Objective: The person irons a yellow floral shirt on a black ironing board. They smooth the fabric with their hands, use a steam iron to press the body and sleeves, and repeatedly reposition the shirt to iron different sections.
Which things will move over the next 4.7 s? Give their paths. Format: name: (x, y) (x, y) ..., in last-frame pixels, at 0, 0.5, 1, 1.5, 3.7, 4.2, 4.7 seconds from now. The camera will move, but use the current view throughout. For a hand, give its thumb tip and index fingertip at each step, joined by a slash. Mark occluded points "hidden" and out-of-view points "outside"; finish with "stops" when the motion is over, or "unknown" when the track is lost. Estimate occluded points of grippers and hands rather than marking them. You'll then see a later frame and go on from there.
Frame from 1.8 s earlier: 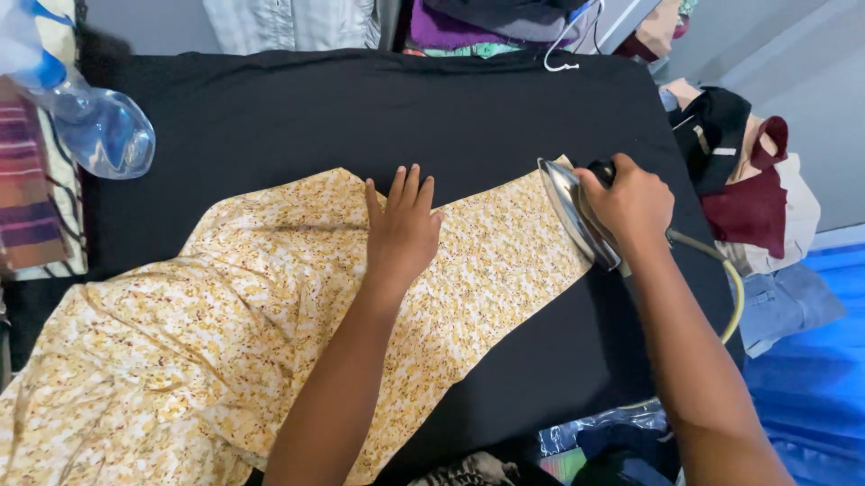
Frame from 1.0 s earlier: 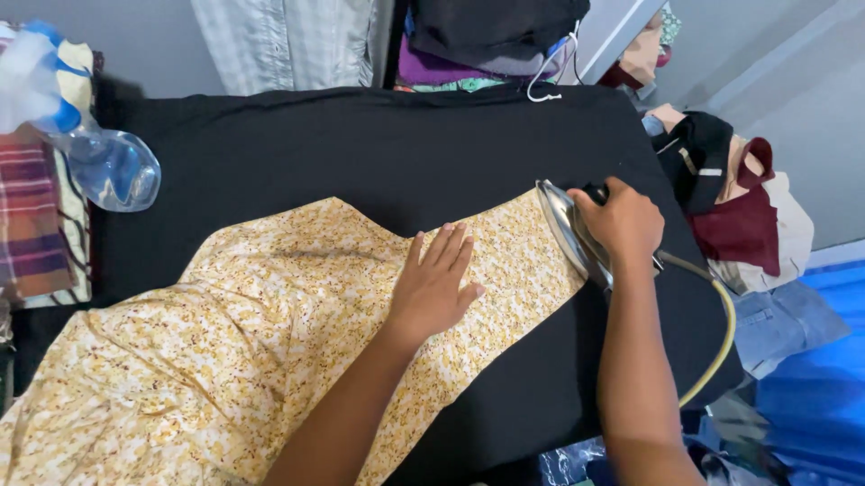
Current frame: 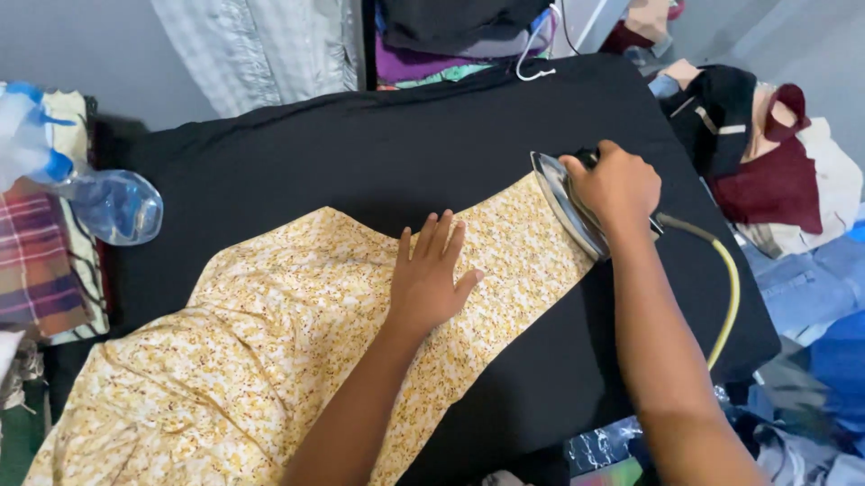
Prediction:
steam iron with black handle: (578, 203) (585, 259) (573, 259) (628, 226) (716, 248) stops
yellow floral shirt: (291, 344) (291, 344) (291, 344) (291, 344) (318, 345) (306, 362) (255, 426)
left hand: (480, 274)/(461, 226) (474, 263)/(452, 221) (472, 260)/(448, 221) (526, 308)/(489, 254) (453, 403)/(452, 395) (437, 388)/(435, 389) (458, 344)/(467, 328)
right hand: (562, 164)/(591, 162) (547, 238)/(565, 234) (520, 236)/(536, 222) (600, 174)/(620, 175) unknown

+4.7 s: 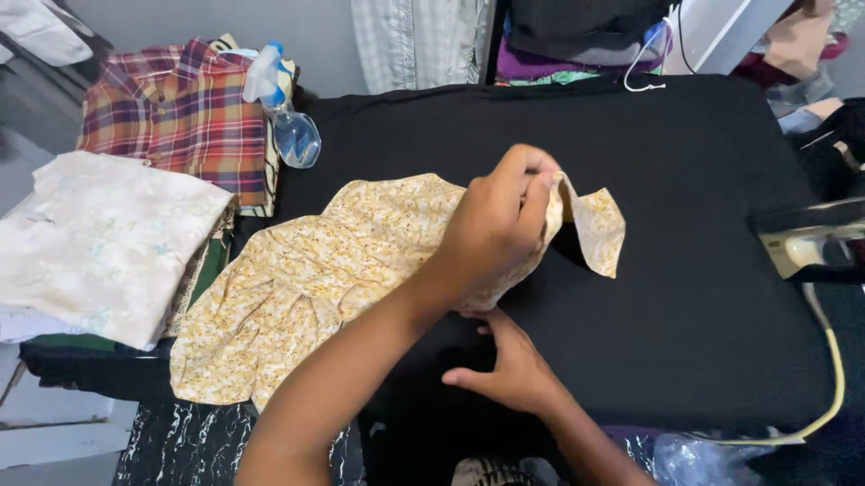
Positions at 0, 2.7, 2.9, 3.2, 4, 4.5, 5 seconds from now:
yellow floral shirt: (372, 263) (430, 243) (423, 244) (421, 238) (428, 239) stops
left hand: (544, 177)/(552, 179) (204, 332)/(230, 353) (327, 351)/(304, 321) (556, 340)/(552, 307) (502, 323)/(506, 315) (506, 346)/(508, 325) (497, 343)/(517, 337)
right hand: (447, 374)/(467, 309) (664, 294)/(660, 301) (705, 252)/(693, 249) (679, 201)/(675, 170) (835, 262)/(832, 258) (788, 334)/(797, 341) outside

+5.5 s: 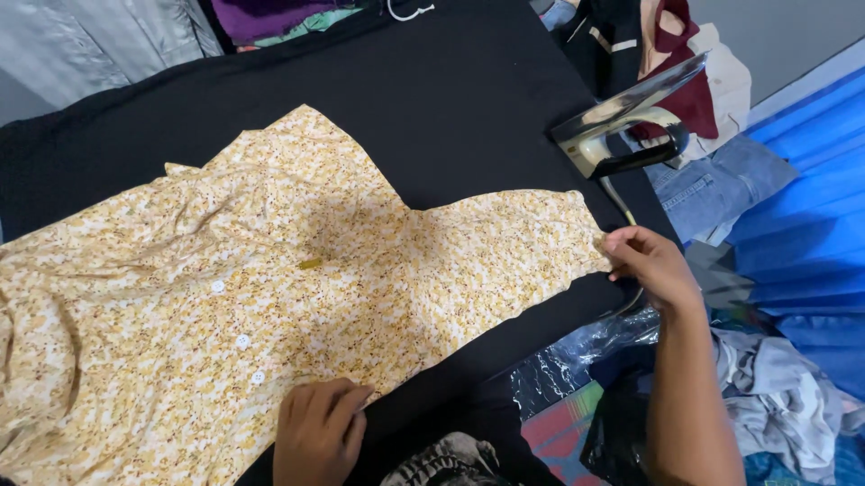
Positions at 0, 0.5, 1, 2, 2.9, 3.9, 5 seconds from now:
yellow floral shirt: (243, 300) (247, 290) (248, 300) (254, 302) (255, 301) (275, 291) (272, 286)
left hand: (358, 403)/(366, 389) (304, 362)/(323, 350) (362, 421)/(365, 406) (467, 235)/(464, 210) (470, 214)/(463, 212) (578, 202)/(571, 191) (564, 228)/(562, 211)
right hand: (607, 241)/(607, 241) (683, 173)/(700, 171) (640, 232)/(634, 225) (603, 181)/(603, 195) (609, 179)/(614, 192) (620, 276)/(633, 282) (649, 264)/(674, 247)

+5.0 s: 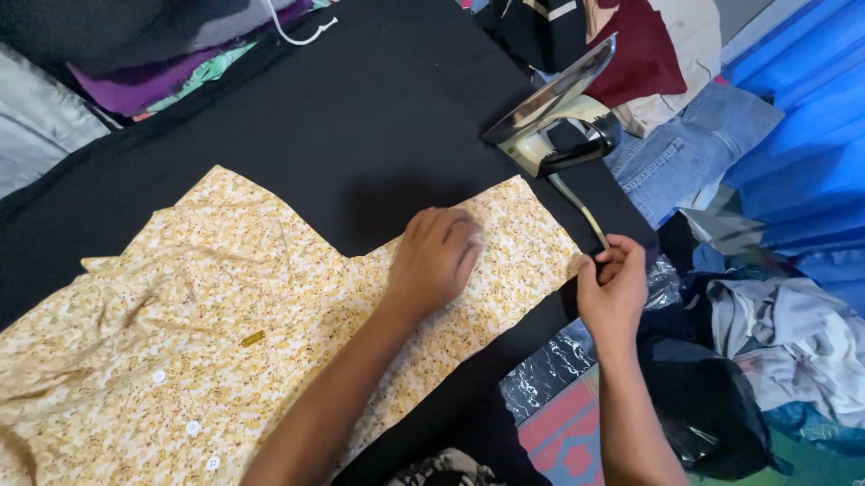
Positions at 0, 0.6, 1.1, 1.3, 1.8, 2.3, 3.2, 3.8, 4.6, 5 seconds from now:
steam iron with black handle: (558, 116) (558, 108) (538, 246) (541, 243) (561, 246) (555, 246) (561, 267) (522, 260) (529, 245) (541, 251)
left hand: (483, 243)/(478, 225) (414, 283)/(390, 232) (404, 278)/(382, 234) (397, 274)/(374, 234) (384, 263)/(369, 240) (412, 243)/(392, 238) (406, 238)/(396, 232) (407, 243)/(383, 232) (397, 235)/(380, 237) (399, 237)/(378, 237)
right hand: (588, 260)/(610, 238) (620, 116)/(578, 129) (491, 215)/(526, 209) (498, 210)/(540, 212) (526, 209)/(566, 216) (521, 208)/(561, 214) (507, 255)/(540, 245) (478, 244)/(507, 231) (489, 219)/(523, 212) (501, 219)/(537, 218)

